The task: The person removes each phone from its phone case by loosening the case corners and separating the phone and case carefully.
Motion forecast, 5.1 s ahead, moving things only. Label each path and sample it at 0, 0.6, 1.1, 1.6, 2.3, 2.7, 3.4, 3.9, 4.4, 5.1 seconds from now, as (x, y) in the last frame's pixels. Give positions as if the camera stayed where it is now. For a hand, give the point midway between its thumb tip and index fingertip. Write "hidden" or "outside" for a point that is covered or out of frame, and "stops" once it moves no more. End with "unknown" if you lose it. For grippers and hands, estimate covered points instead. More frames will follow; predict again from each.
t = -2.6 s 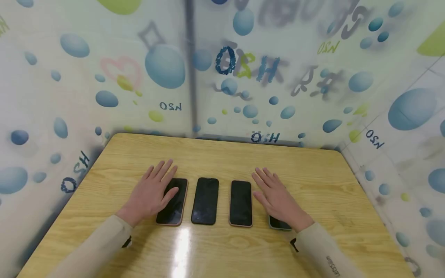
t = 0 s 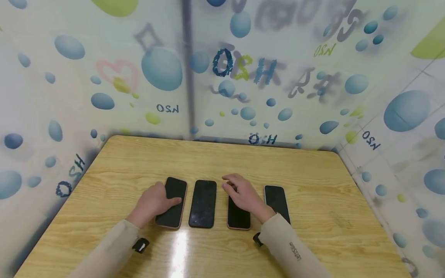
black-screened smartphone with silver edge: (172, 203) (182, 196) (199, 192) (205, 192) (212, 187) (214, 189) (213, 191) (212, 190) (210, 190) (207, 189)
pink phone case: (172, 204) (182, 197) (199, 192) (205, 193) (212, 188) (214, 190) (213, 191) (212, 191) (210, 190) (207, 190)
left hand: (166, 196) (173, 189) (188, 185) (195, 186) (202, 197) (203, 201) (203, 203) (202, 202) (200, 202) (196, 200)
right hand: (218, 182) (220, 178) (215, 175) (212, 176) (219, 170) (220, 169) (220, 171) (220, 170) (219, 170) (215, 171)

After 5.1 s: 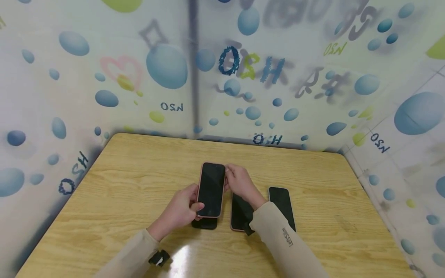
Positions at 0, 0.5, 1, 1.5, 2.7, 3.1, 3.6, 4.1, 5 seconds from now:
black-screened smartphone with silver edge: (211, 190) (210, 189) (210, 188) (208, 184) (205, 179) (208, 181) (209, 182) (209, 182) (206, 180)
pink phone case: (211, 191) (210, 189) (210, 189) (208, 185) (205, 180) stops
left hand: (200, 201) (198, 201) (196, 200) (195, 194) (192, 190) (194, 192) (195, 192) (195, 191) (192, 190)
right hand: (219, 172) (218, 171) (217, 170) (216, 175) (206, 198) (207, 201) stops

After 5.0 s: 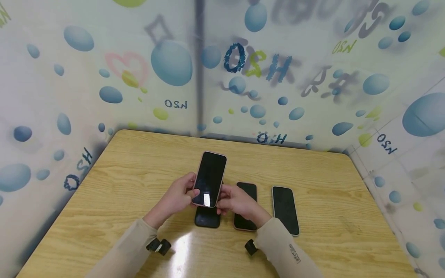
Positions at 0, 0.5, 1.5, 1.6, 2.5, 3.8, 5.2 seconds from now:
black-screened smartphone with silver edge: (209, 179) (209, 180) (209, 181) (209, 181) (207, 178) (206, 176) (215, 171)
pink phone case: (209, 180) (208, 180) (208, 182) (208, 182) (206, 179) (204, 178) (193, 182)
left hand: (195, 189) (196, 189) (197, 191) (197, 191) (196, 188) (194, 189) (181, 193)
right hand: (210, 200) (213, 206) (209, 204) (209, 203) (211, 199) (211, 194) (218, 187)

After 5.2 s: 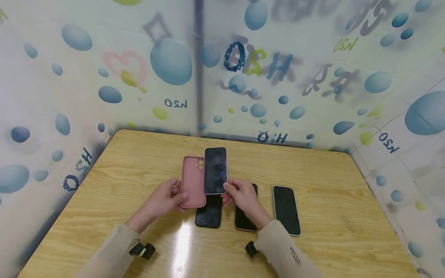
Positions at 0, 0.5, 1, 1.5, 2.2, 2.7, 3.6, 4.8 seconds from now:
black-screened smartphone with silver edge: (216, 171) (217, 166) (217, 163) (215, 160) (210, 158) (210, 156) stops
pink phone case: (193, 182) (190, 185) (189, 187) (189, 187) (190, 188) (190, 188) (190, 189) (184, 190)
left hand: (181, 193) (179, 197) (177, 199) (177, 199) (178, 201) (177, 201) (177, 201) (171, 203)
right hand: (219, 187) (220, 181) (219, 176) (216, 172) (211, 169) (210, 167) (209, 167) (222, 169)

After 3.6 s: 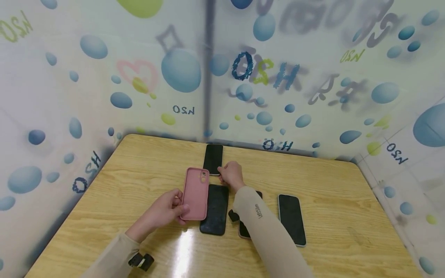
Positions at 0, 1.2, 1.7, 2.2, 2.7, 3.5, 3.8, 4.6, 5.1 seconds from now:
pink phone case: (195, 194) (190, 195) (186, 199) (185, 203) stops
left hand: (182, 206) (176, 207) (173, 210) (171, 213) (172, 215) (168, 213) (174, 207) (209, 213) (212, 217)
right hand: (215, 172) (228, 175) (230, 182) (229, 186) (228, 188) (229, 188) (230, 187) (232, 185) (228, 186)

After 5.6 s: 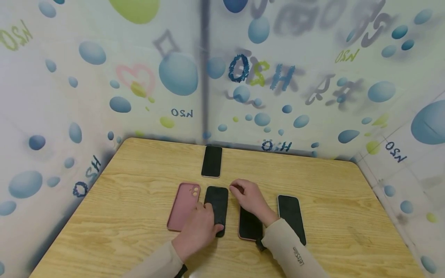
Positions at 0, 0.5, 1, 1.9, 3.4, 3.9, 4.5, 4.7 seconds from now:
smartphone in black case: (216, 211) (216, 211) (218, 210) (221, 210) (220, 200) stops
left hand: (211, 220) (211, 217) (211, 216) (210, 211) (207, 204) (209, 205) (211, 209) (211, 209)

